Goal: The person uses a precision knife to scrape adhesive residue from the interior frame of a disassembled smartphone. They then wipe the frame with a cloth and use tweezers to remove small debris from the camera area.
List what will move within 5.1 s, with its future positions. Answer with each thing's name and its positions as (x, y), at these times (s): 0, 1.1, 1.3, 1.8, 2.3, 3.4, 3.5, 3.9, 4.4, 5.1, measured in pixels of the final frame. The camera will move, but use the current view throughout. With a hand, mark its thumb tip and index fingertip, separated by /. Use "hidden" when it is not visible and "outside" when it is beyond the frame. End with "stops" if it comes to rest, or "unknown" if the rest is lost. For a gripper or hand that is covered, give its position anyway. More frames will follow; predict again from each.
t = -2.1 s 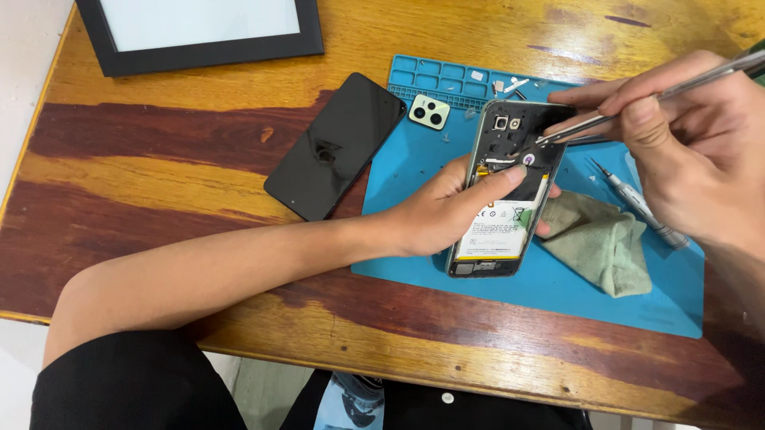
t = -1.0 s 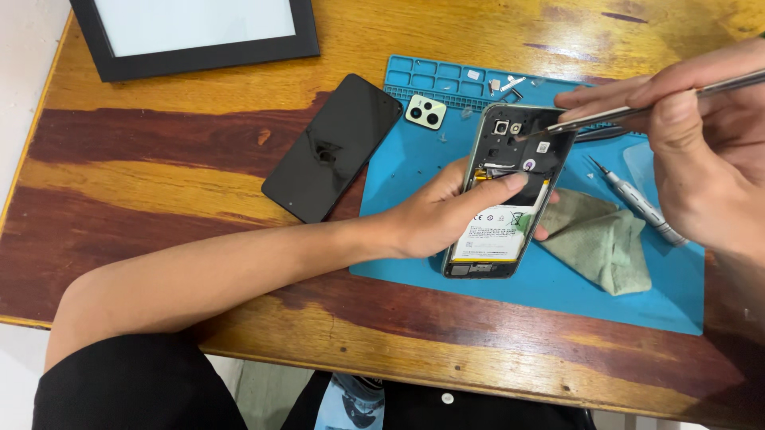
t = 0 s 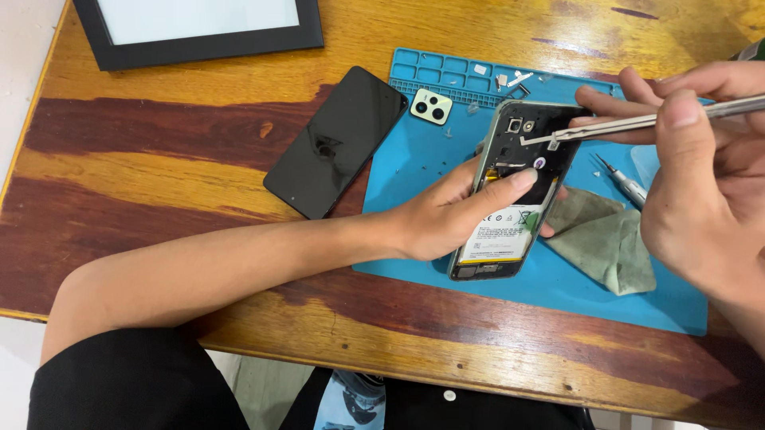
silver precision knife: (657, 121) (649, 130) (650, 130) (647, 116) (640, 113) (643, 104) (644, 104) (648, 100) (649, 97) (643, 100)
left hand: (525, 179)/(560, 170) (532, 211)/(558, 176) (533, 208)/(554, 173) (529, 200)/(555, 166) (532, 202)/(555, 178) (529, 189)/(553, 168) stops
right hand: (681, 97)/(673, 85) (686, 111)/(658, 112) (680, 116)/(656, 115) (655, 107)/(641, 121) (646, 99)/(634, 116) (651, 97)/(640, 108) (650, 96)/(637, 107) (642, 94)/(632, 107) (639, 91)/(624, 104) (642, 88)/(623, 97)

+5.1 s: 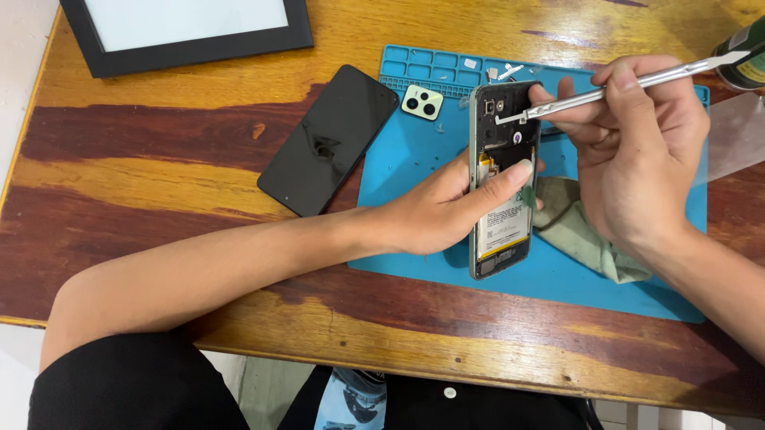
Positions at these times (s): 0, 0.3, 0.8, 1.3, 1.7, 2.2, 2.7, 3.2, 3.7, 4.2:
silver precision knife: (628, 86) (631, 85) (629, 84) (629, 80) (630, 79) (673, 117) (653, 123) (643, 99) (635, 93) (652, 84)
left hand: (520, 177)/(539, 162) (519, 179)/(537, 167) (517, 180)/(536, 166) (519, 181)/(537, 165) (518, 184)/(538, 165) (515, 189)/(550, 172) (512, 165)/(555, 169) (521, 189)/(543, 198) (519, 186)/(548, 189) (522, 185)/(554, 192)
right hand: (626, 74)/(608, 84) (629, 77)/(618, 86) (625, 76)/(617, 91) (619, 74)/(608, 88) (623, 75)/(613, 85) (722, 99)/(670, 105) (696, 127)/(658, 111) (692, 87)/(643, 82) (673, 74)/(627, 76) (699, 73)/(631, 75)

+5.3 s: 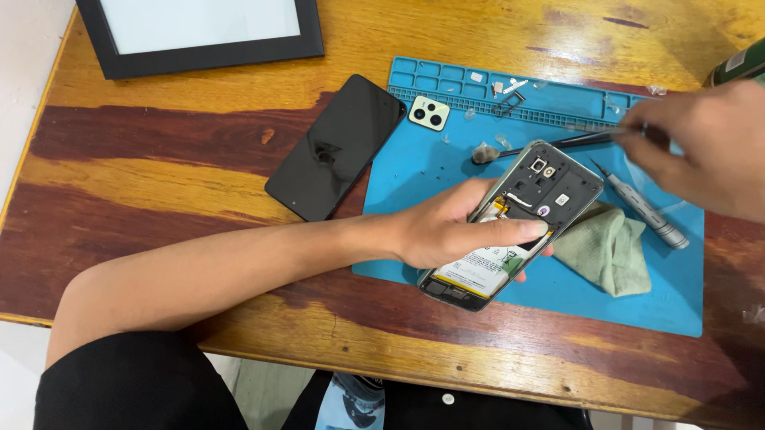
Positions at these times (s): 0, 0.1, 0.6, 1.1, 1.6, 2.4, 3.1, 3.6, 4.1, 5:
disassembled smartphone with exposed battery: (512, 225) (511, 224) (504, 227) (510, 232) (509, 230) (512, 234) (513, 219) (517, 218) (511, 217) (505, 202)
silver precision knife: (646, 130) (656, 112) (590, 199) (578, 211) (593, 201) (572, 214) (700, 201) (760, 194) (691, 158) (655, 120)
left hand: (532, 231)/(549, 236) (533, 231)/(548, 239) (537, 250)/(540, 243) (537, 281)/(557, 217) (540, 276)/(557, 222) (541, 278)/(557, 218) (531, 229)/(557, 217) (535, 231)/(558, 215) (525, 214)/(558, 203) (514, 192)/(545, 162)
right hand: (627, 145)/(629, 140) (618, 121)/(617, 108) (555, 197)/(551, 169) (558, 206)/(558, 178) (571, 205)/(575, 182) (560, 210)/(560, 183) (725, 159)/(731, 135) (761, 199)/(701, 181) (622, 169)/(590, 162) (595, 132)/(575, 135)

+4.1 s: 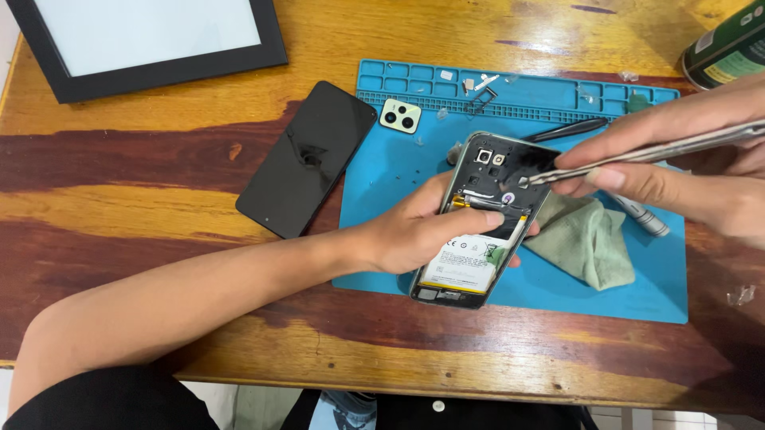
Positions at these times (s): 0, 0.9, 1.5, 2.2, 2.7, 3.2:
disassembled smartphone with exposed battery: (484, 221) (478, 205) (477, 205) (472, 200) stops
silver precision knife: (657, 152) (619, 114) (621, 113) (613, 116) (616, 114) (609, 120)
left hand: (497, 218)/(531, 203) (486, 195)/(516, 161) (482, 192)/(511, 162) (478, 181)/(515, 161) stops
right hand: (591, 167)/(559, 160) (561, 129)/(543, 133) (557, 133)/(538, 133) (553, 131)/(536, 133) (557, 131)/(540, 132) (550, 137)/(537, 137)

